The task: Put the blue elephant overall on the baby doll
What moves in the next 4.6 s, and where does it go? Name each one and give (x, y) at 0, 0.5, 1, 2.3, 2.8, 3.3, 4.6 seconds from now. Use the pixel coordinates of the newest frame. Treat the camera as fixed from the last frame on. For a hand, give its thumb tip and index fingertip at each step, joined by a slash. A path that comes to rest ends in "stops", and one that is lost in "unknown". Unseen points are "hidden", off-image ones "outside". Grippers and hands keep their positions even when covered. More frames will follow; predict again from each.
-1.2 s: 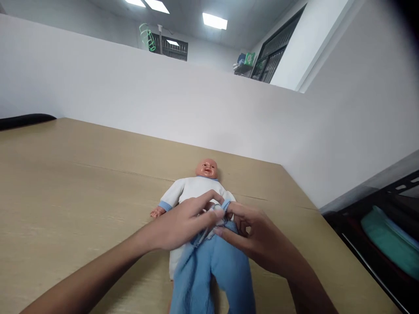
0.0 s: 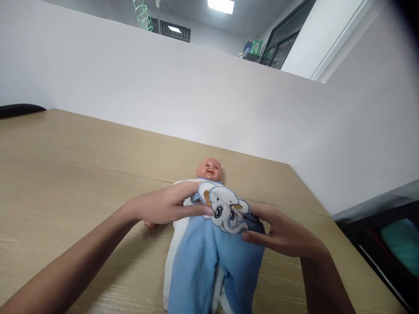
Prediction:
blue elephant overall: (216, 244) (218, 244) (207, 257) (214, 237) (226, 250) (198, 309) (189, 299)
left hand: (215, 213)/(219, 208) (203, 225)/(196, 221) (208, 241)/(210, 226) (187, 253)/(183, 245) (211, 281)/(219, 251) outside/(181, 295) (168, 300)/(172, 284)
right hand: (242, 236)/(235, 219) (259, 231)/(258, 225) (227, 279)/(212, 245) (224, 246)/(203, 226) (228, 248)/(223, 234) outside/(208, 306) (194, 304)/(200, 299)

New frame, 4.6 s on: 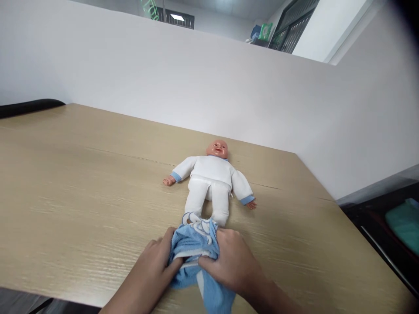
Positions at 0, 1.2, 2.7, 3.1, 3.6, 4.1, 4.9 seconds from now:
blue elephant overall: (200, 253) (205, 228) (222, 232) (224, 237) (221, 239) (224, 237) (220, 241)
left hand: (183, 252)/(185, 243) (182, 218)/(186, 204) (225, 222)/(230, 218) (225, 235)/(235, 228) (220, 238)/(227, 235) (216, 238)/(223, 237) (223, 242)/(229, 233)
right hand: (204, 256)/(209, 253) (221, 224)/(219, 215) (246, 221)/(233, 207) (243, 239)/(231, 229) (243, 259)/(229, 244) (252, 265)/(223, 248) (224, 253)/(229, 239)

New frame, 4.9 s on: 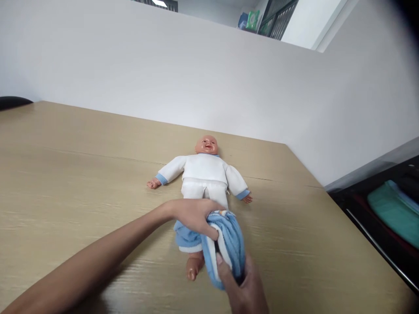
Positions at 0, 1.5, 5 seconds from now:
blue elephant overall: (215, 240) (218, 228) (205, 210)
left hand: (218, 241)/(223, 230) (221, 248)/(223, 228) (183, 185)/(191, 181)
right hand: (219, 251)/(224, 236) (235, 240)/(237, 221) (232, 189)/(226, 184)

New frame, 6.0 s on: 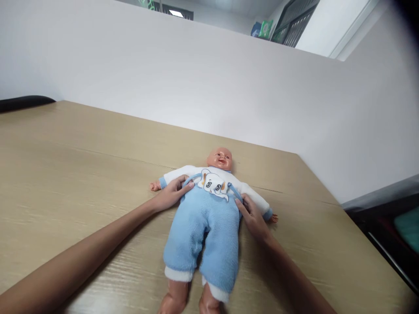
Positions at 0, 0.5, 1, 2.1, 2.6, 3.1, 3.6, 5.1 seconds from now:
left hand: (195, 183)/(195, 186) (190, 184)/(195, 178) (192, 187)/(194, 188) (193, 183)/(198, 184) (190, 180)/(191, 184) (189, 177)/(188, 183) (185, 178)/(186, 180) (173, 184)/(175, 180)
right hand: (236, 201)/(237, 205) (238, 199)/(233, 196) (238, 201)/(235, 195) unknown

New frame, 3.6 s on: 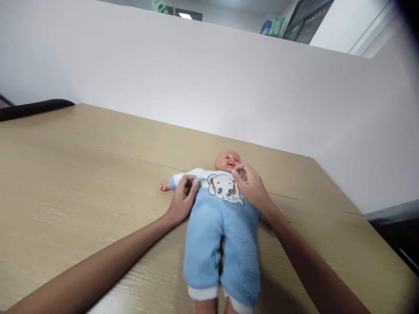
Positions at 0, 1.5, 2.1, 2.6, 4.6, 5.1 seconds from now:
left hand: (199, 182)/(199, 183) (187, 188)/(189, 184) (189, 189)/(192, 186) (189, 175)/(190, 179) (212, 161)/(211, 163) (217, 168)/(215, 170)
right hand: (232, 171)/(233, 173) (210, 175)/(198, 170) (214, 183)/(217, 185) (209, 187)/(214, 182) (228, 173)/(226, 174) (232, 176)/(236, 180)

